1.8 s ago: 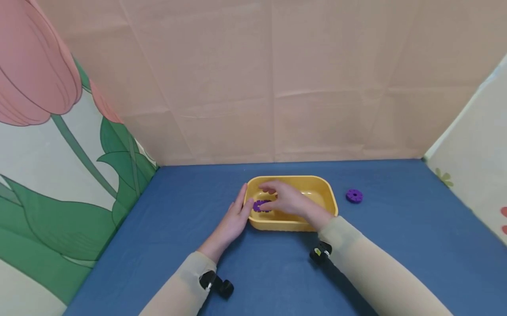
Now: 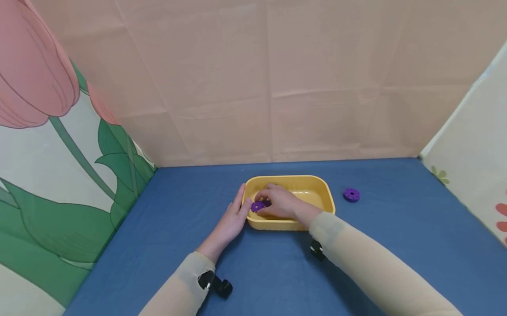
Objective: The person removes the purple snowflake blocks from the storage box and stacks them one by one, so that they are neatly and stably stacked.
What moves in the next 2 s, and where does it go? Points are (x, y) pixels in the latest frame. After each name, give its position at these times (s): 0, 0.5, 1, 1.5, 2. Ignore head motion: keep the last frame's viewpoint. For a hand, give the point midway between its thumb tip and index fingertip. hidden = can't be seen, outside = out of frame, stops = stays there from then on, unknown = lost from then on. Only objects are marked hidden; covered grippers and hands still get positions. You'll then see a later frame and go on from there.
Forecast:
purple snowflake block: (257, 206) (258, 206) (265, 195) (284, 184) (311, 179)
right hand: (265, 207) (267, 208) (273, 197) (293, 185) (320, 180)

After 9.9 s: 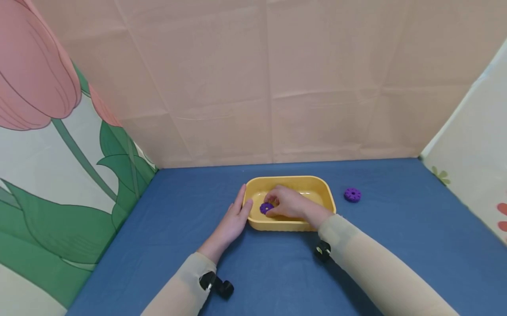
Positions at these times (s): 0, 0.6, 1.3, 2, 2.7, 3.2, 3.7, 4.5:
purple snowflake block: (267, 207) (268, 201) (284, 190) (317, 181) (339, 177) (350, 181) (354, 188) (353, 191)
right hand: (274, 209) (276, 203) (293, 191) (325, 183) (347, 178) (358, 183) (363, 190) (362, 192)

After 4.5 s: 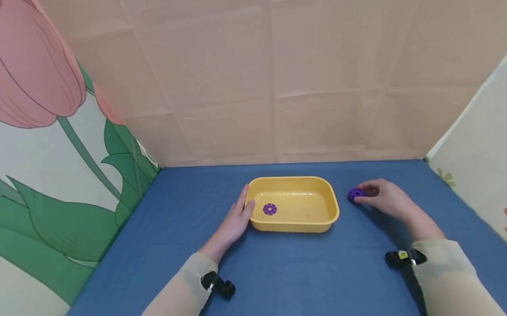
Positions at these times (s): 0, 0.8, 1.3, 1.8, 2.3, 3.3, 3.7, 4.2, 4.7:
right hand: (366, 194) (366, 191) (350, 177) (316, 182) (290, 193) (279, 208) stops

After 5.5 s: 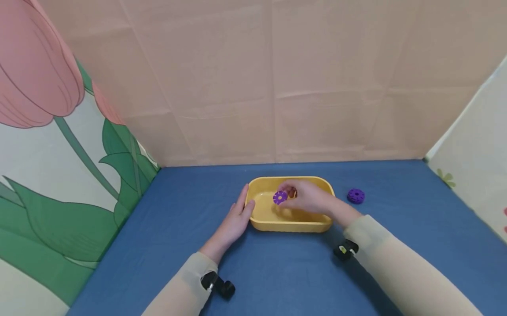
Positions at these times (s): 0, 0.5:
purple snowflake block: (280, 197) (302, 184)
right hand: (288, 201) (310, 187)

